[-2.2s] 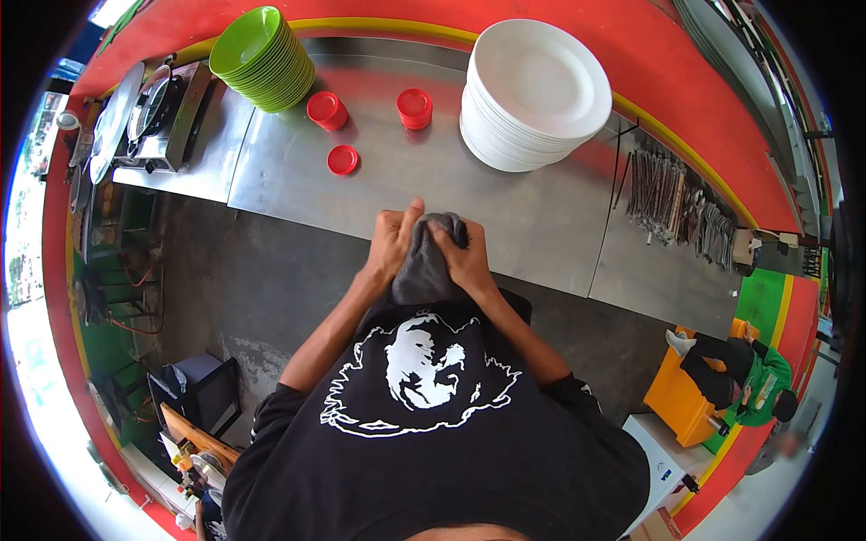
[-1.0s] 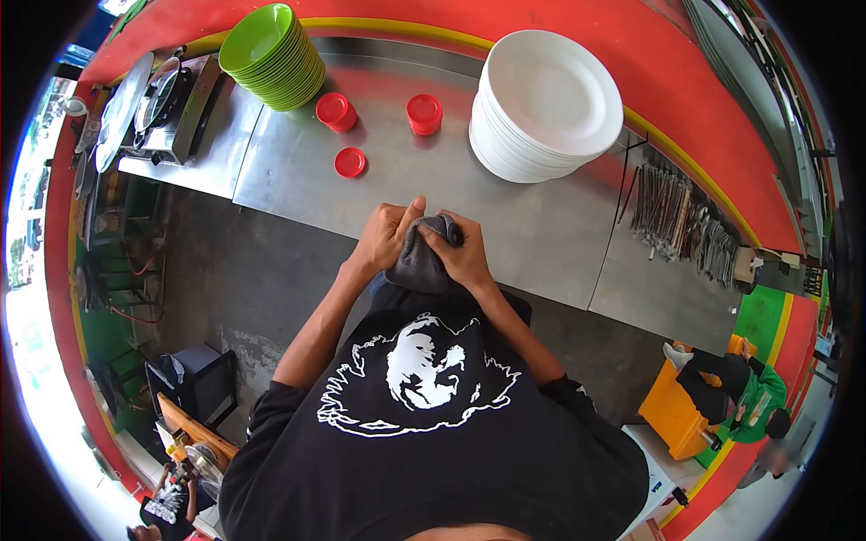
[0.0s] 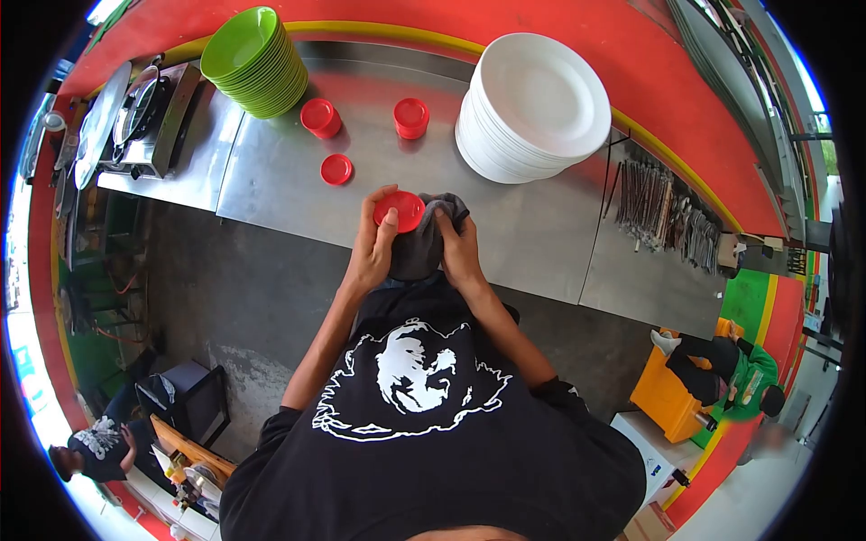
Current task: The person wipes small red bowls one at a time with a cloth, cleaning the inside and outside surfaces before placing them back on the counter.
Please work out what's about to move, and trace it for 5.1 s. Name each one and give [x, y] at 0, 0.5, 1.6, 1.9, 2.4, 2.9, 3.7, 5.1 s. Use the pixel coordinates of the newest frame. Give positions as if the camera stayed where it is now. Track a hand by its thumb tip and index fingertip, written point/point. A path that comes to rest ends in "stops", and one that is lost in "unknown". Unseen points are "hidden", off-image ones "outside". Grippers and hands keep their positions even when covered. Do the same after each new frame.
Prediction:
dark gray cloth: [426, 238] [358, 211] [342, 188] [340, 188] [375, 189] [401, 160] [401, 181] [280, 194]
small red bowl: [399, 211] [339, 186] [332, 163] stops
small red bowl: [411, 114] [411, 114] [411, 114] [411, 114] [411, 114] [411, 114] [399, 150] [287, 179]
left hand: [389, 208]/[393, 186] [322, 181]/[334, 163] [326, 163]/[324, 148] [322, 159]/[323, 145] [330, 146]/[336, 137] [387, 106]/[390, 100] [383, 139]/[380, 132] [270, 162]/[287, 169]
right hand: [433, 209]/[429, 201] [357, 190]/[364, 184] [341, 166]/[357, 167] [342, 165]/[356, 167] [393, 175]/[398, 159] [407, 146]/[432, 118] [401, 166]/[406, 153] [265, 211]/[273, 196]

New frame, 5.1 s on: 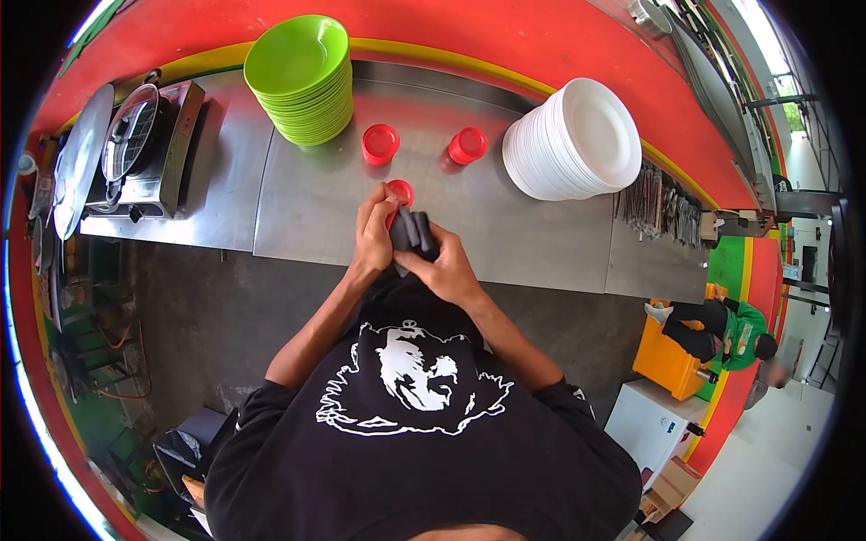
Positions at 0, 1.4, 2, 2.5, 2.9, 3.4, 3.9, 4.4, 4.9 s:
dark gray cloth: [413, 235] [421, 242] [404, 238] [408, 224] [417, 225] [411, 217] [422, 219] [425, 207] [441, 218]
small red bowl: [392, 216] [386, 222] [392, 211] [398, 202] [403, 213] [404, 197] [405, 209] [401, 187] [420, 211]
left hand: [390, 201]/[403, 207] [378, 204]/[391, 208] [382, 198]/[401, 208] [388, 193]/[403, 198] [393, 195]/[400, 199] [388, 188]/[411, 183] [402, 175]/[419, 179] [382, 159]/[391, 182] [411, 183]/[416, 215]
right hand: [398, 254]/[400, 237] [446, 209]/[429, 201] [402, 253]/[402, 225] [408, 229]/[408, 200] [398, 230]/[398, 220] [407, 223]/[413, 178] [422, 204]/[427, 171] [426, 208]/[433, 179] [449, 189]/[445, 180]

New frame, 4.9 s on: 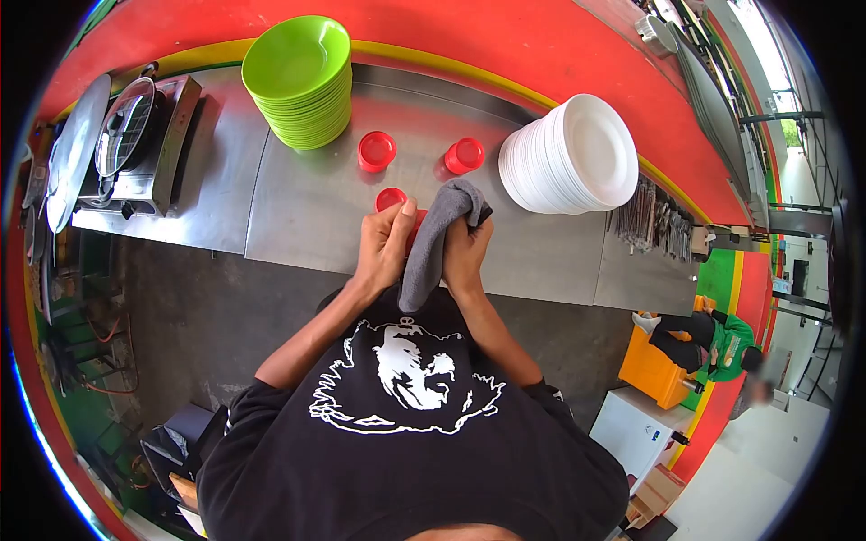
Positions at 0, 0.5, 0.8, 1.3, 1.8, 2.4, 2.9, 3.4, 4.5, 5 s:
dark gray cloth: [437, 235] [427, 237] [426, 242] [415, 250] [409, 252] [424, 254] [461, 259] [485, 270] [490, 247] [453, 249]
small red bowl: [415, 226] [400, 221] [400, 227] [397, 254] [393, 252] [407, 252] [450, 255] [475, 273] [467, 255] [432, 253]
left hand: [408, 201]/[412, 232] [380, 179]/[382, 221] [372, 189]/[385, 230] [410, 205]/[392, 237] [404, 206]/[381, 235] [413, 210]/[393, 243] [458, 214]/[442, 249] [478, 234]/[467, 268] [470, 249]/[463, 239] [423, 240]/[422, 220]
right hand: [446, 207]/[443, 198] [434, 217]/[433, 197] [424, 235]/[416, 216] [424, 226]/[409, 239] [419, 218]/[407, 240] [431, 223]/[420, 244] [468, 226]/[452, 246] [486, 236]/[475, 257] [494, 238]/[491, 230] [454, 233]/[449, 226]

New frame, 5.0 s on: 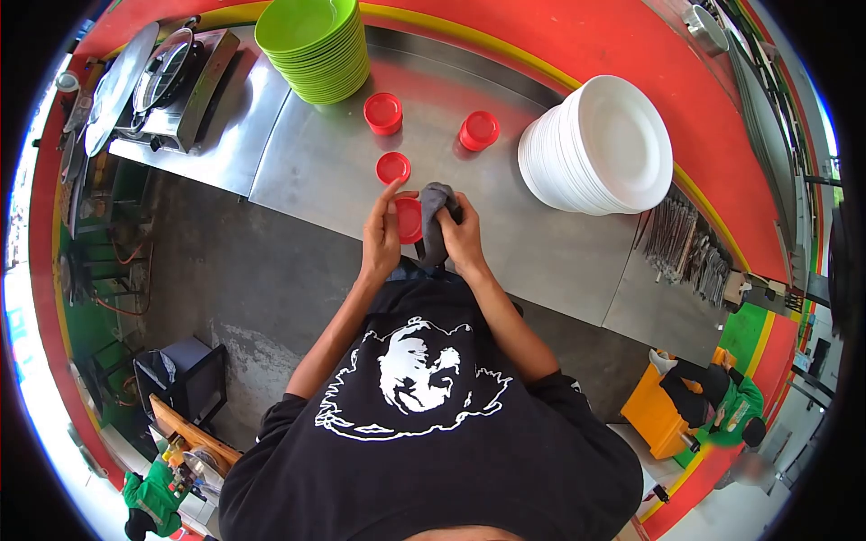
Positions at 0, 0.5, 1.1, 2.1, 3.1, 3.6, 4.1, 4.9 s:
dark gray cloth: [434, 220] [409, 202] [409, 188] [480, 170] [499, 207] [484, 201] [459, 255] [449, 266]
small red bowl: [406, 219] [385, 178] [394, 163] stops
small red bowl: [480, 128] [480, 128] [480, 128] [480, 128] [486, 178] [448, 182] [450, 190] [453, 207]
left hand: [395, 202]/[401, 182] [374, 163]/[383, 155] [384, 153]/[391, 144] [467, 124]/[460, 109] [483, 170]/[487, 163] [434, 165]/[456, 181] [484, 193]/[467, 198] [448, 184]/[459, 204]
right hand: [437, 203]/[435, 195] [408, 185]/[407, 181] [409, 171]/[414, 166] [485, 154]/[506, 135] [502, 186]/[497, 187] [488, 203]/[500, 182] [469, 220]/[461, 224] [453, 262]/[452, 234]

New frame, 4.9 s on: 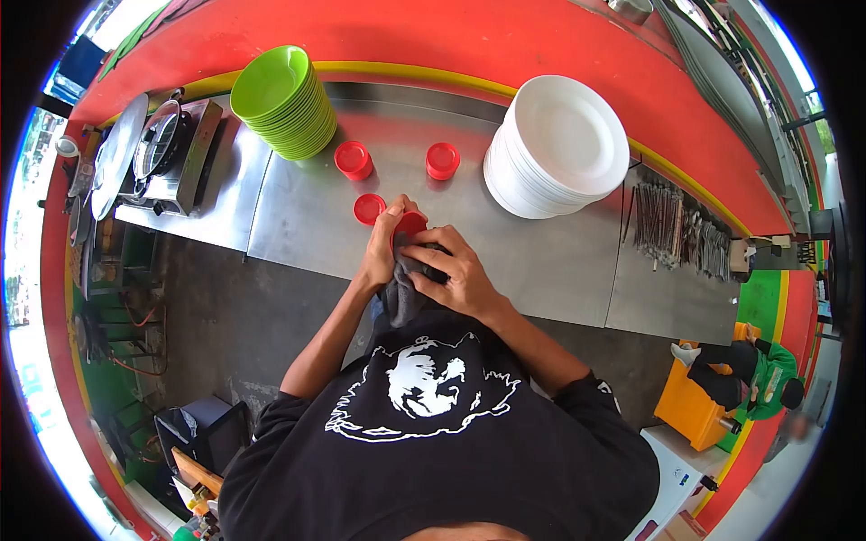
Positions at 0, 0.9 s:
dark gray cloth: [409, 279] [451, 234]
left hand: [395, 206]/[412, 223] [416, 222]/[410, 214]
right hand: [412, 275]/[405, 249] [430, 238]/[427, 237]

